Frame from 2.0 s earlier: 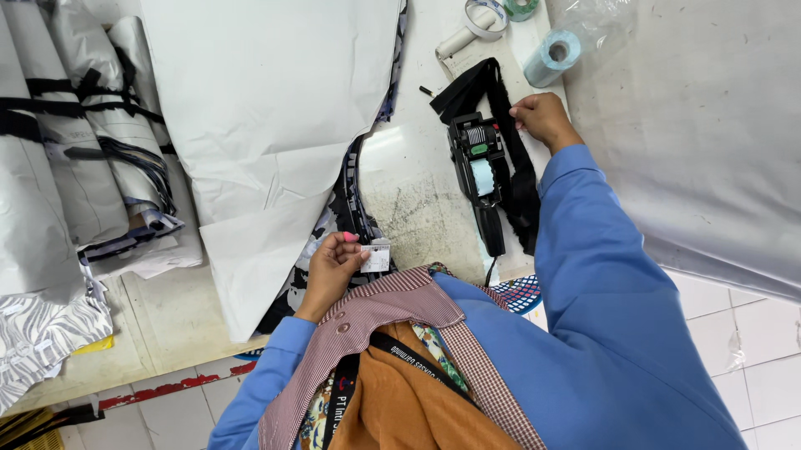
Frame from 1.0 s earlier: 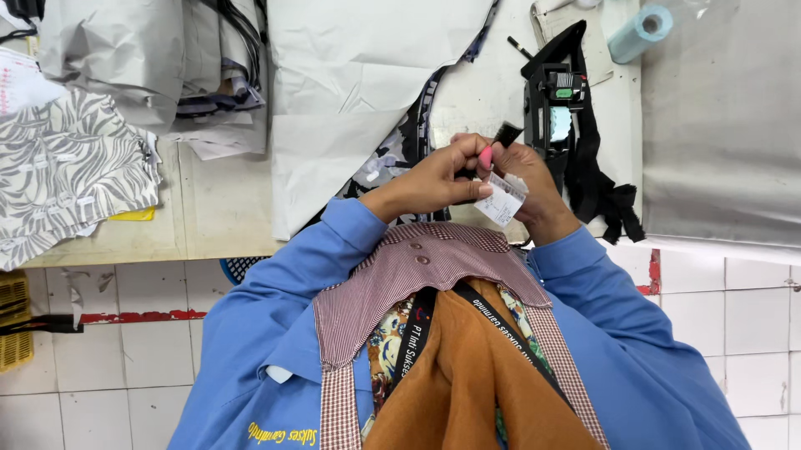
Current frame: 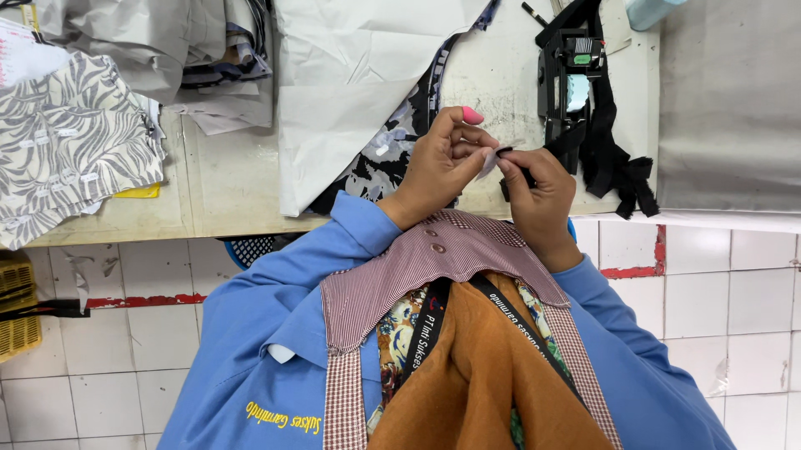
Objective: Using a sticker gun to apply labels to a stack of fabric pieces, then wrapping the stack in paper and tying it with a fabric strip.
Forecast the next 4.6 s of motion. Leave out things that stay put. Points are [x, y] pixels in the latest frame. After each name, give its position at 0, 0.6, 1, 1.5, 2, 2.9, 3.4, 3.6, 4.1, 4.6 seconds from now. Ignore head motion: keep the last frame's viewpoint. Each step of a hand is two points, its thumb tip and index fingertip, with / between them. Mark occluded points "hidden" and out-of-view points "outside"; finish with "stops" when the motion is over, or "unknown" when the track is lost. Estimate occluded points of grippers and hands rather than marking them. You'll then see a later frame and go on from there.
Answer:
small white paper tag: [488, 161] [513, 163] [515, 155] [524, 153] [543, 147] [556, 152] [554, 137] [545, 146] [578, 115] [622, 67]
black fabric strip: [511, 169] [511, 191] [527, 169] [544, 171] [519, 183] [526, 188] [537, 182] [518, 188] [549, 104] [610, 110]
paper-covered stack of patterned fabric: [363, 81] [363, 81] [363, 81] [363, 81] [363, 81] [363, 81] [363, 81] [363, 81] [363, 81] [394, 61]
left hand: [489, 159]/[480, 126] [508, 155]/[507, 109] [513, 151]/[509, 108] [521, 158]/[514, 114] [532, 162]/[544, 140] [543, 146]/[550, 141] [550, 154]/[545, 160] [544, 142]/[532, 145] [485, 52]/[452, 49] [304, 157]/[271, 138]
right hand: [501, 164]/[502, 162] [533, 162]/[530, 159] [526, 161]/[534, 157] [535, 159]/[540, 160] [528, 163]/[529, 164] [553, 155]/[550, 157] [569, 149]/[563, 164] [562, 149]/[557, 163] [584, 120]/[585, 138] outside/[685, 21]

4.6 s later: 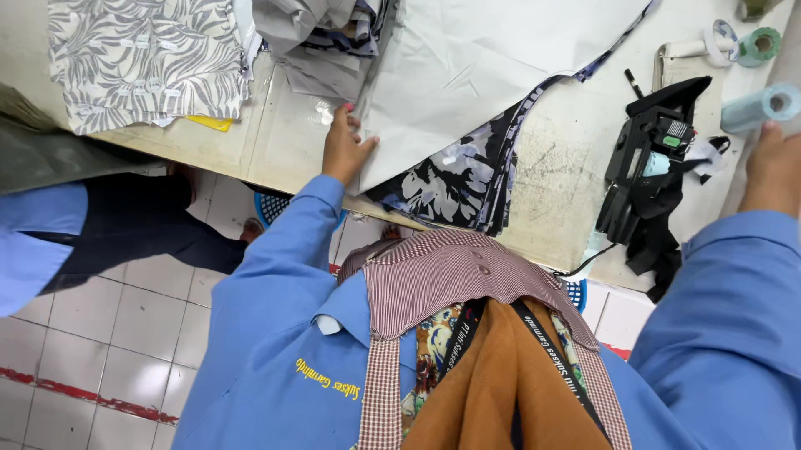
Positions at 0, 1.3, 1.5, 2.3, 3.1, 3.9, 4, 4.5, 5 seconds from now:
paper-covered stack of patterned fabric: [482, 81] [481, 61] [491, 23] outside [499, 114] [499, 116] [502, 122] [546, 123] [526, 119]
left hand: [378, 144]/[354, 116] [434, 77]/[438, 63] [441, 8]/[444, 28] [435, 5]/outside [468, 142]/[475, 114] [440, 124]/[403, 77] [439, 124]/[401, 77] [542, 169]/[551, 101] [474, 161]/[486, 88]
right hand: [778, 109]/[783, 138] [472, 190]/[470, 188] [519, 138]/[501, 132] [550, 17]/[526, 39] [521, 197]/[536, 196] [515, 148]/[543, 137] [507, 140]/[528, 129] [535, 148]/[520, 132] [497, 158]/[485, 142]

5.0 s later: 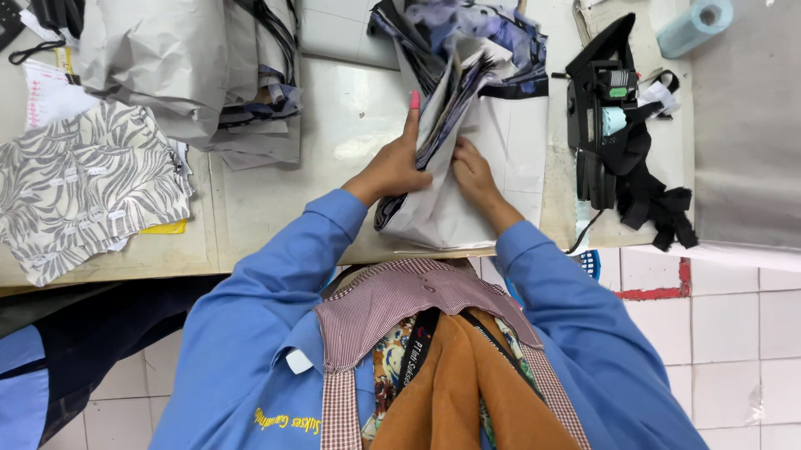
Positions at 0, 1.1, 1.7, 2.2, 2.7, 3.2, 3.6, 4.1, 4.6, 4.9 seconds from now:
paper-covered stack of patterned fabric: [466, 125] [452, 124] [443, 148] [430, 165] [443, 174] [436, 185] [429, 174] [432, 174] [422, 163] [429, 158]
left hand: [428, 184]/[416, 109] [438, 209]/[482, 174] [431, 250]/[473, 212] [355, 211]/[407, 206] [426, 206]/[389, 165] [333, 184]/[306, 153] [402, 262]/[408, 199] [398, 249]/[412, 199] [384, 164]/[388, 114] [398, 154]/[385, 125]
right hand: [454, 166]/[437, 155] [400, 219]/[405, 197] [439, 152]/[426, 129] [453, 129]/[471, 85] [476, 151]/[523, 104] [489, 162]/[532, 113] [474, 237]/[443, 208] [484, 222]/[464, 198] [451, 133]/[450, 128] [563, 151]/[592, 141]

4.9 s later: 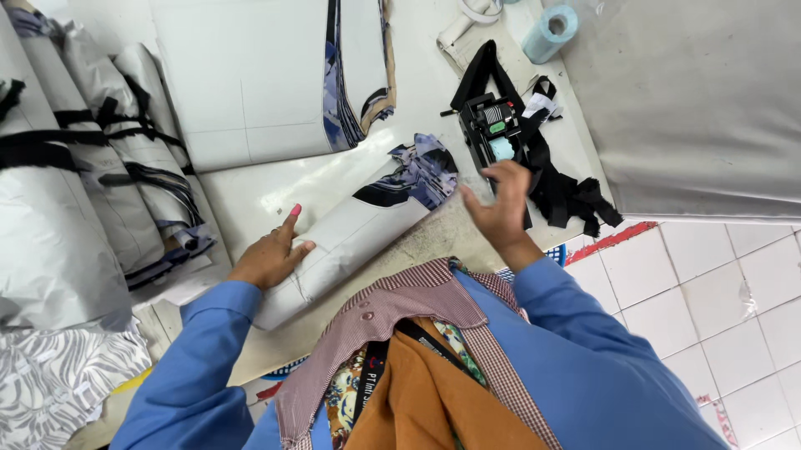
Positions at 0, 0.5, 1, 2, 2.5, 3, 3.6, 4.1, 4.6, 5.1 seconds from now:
black fabric strip: [533, 140] [595, 104] [305, 217] [294, 229] [309, 244] [339, 258] [352, 297] [363, 293] [332, 279] [353, 269]
paper-covered stack of patterned fabric: [350, 231] [365, 245] [279, 299] [358, 229] [360, 213] [341, 227] stops
left hand: [316, 246]/[298, 216] [352, 318]/[309, 250] [310, 404]/[255, 386] [233, 226]/[220, 230] [328, 265]/[313, 263] [386, 257]/[367, 235] [379, 296]/[369, 283] [362, 279]/[350, 258] [276, 276]/[279, 252] [361, 290]/[349, 265]
right hand: [462, 195]/[484, 179] [656, 84]/[643, 74] [335, 261]/[312, 247] [353, 291]/[339, 260] [352, 292]/[359, 279] [355, 322]/[329, 285] [392, 294]/[394, 291] [375, 282]/[392, 274] [363, 272]/[393, 271] [391, 277]/[411, 281]

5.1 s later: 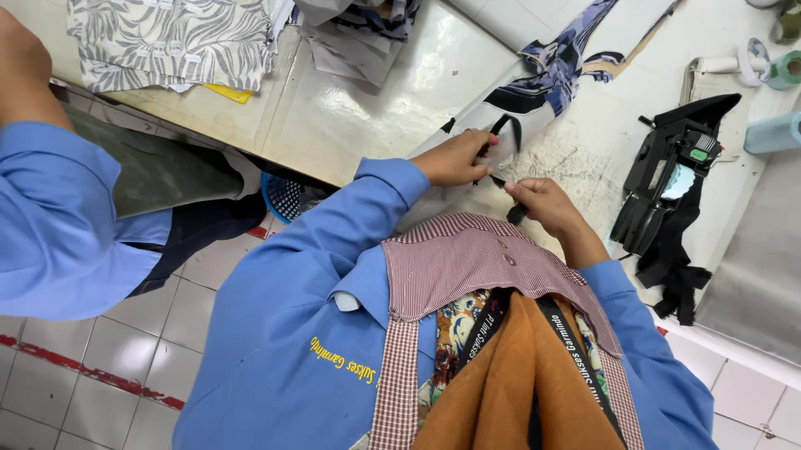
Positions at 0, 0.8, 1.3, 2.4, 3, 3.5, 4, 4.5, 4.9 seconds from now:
black fabric strip: [493, 156] [472, 154] [477, 164] [513, 151] stops
black sticker gun: [663, 183] [663, 183] [663, 183] [615, 291] [630, 283] [626, 277] [624, 277] [627, 270] [631, 272]
left hand: [493, 173]/[496, 150] [466, 159]/[480, 113] [478, 165]/[484, 144] [625, 328]/[740, 213] [614, 309]/[698, 233] [612, 304]/[690, 228] [610, 300]/[689, 227] [613, 296]/[690, 218] [616, 297]/[695, 223]
right hand: [510, 191]/[520, 209] [479, 165]/[477, 161] [478, 160]/[478, 160] [671, 347]/[665, 280] [713, 308]/[663, 319] [707, 296]/[663, 314] [709, 295]/[661, 317] [685, 291]/[683, 304] [708, 291]/[665, 316]

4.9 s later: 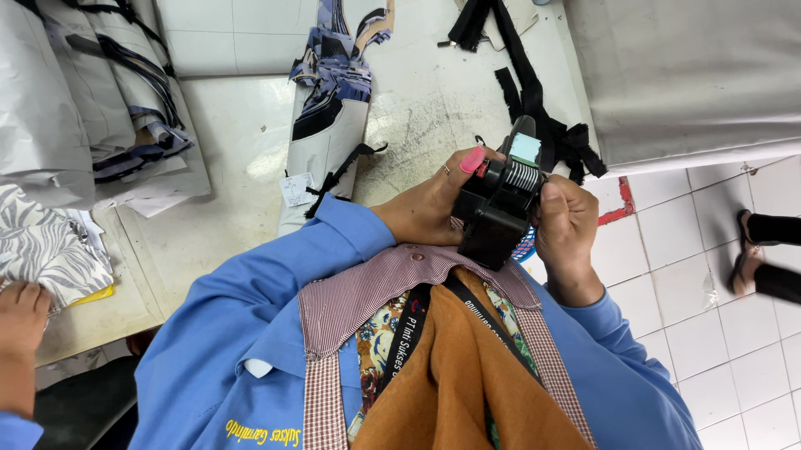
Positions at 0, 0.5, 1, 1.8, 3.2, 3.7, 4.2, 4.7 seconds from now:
black fabric strip: [333, 179] [333, 179] [333, 179] [333, 179] hidden [295, 219] [198, 293] [151, 277]
paper-covered stack of patterned fabric: [325, 145] [325, 145] [325, 145] [325, 145] [333, 130] [296, 194] [205, 309] [185, 294]
black sticker gun: [502, 200] [499, 201] [505, 208] [506, 210] [481, 121] [478, 74] [482, 60] hidden
paper-covered stack of patterned fabric: [260, 35] [260, 35] [260, 35] [260, 35] [260, 35] [260, 35] outside [290, 3]
left hand: [493, 244]/[486, 159] [489, 243]/[478, 160] [494, 249]/[488, 169] [497, 258]/[495, 162] [387, 160]/[315, 79] [306, 225]/[226, 196] [201, 290]/[101, 333] [119, 245]/[42, 280]
right hand: [551, 189]/[541, 227] [537, 208]/[543, 214] [540, 229]/[551, 215] [570, 190]/[551, 224] [500, 173]/[530, 174] [459, 100]/[491, 50] [291, 64]/[250, 32] [327, 17]/[326, 1]

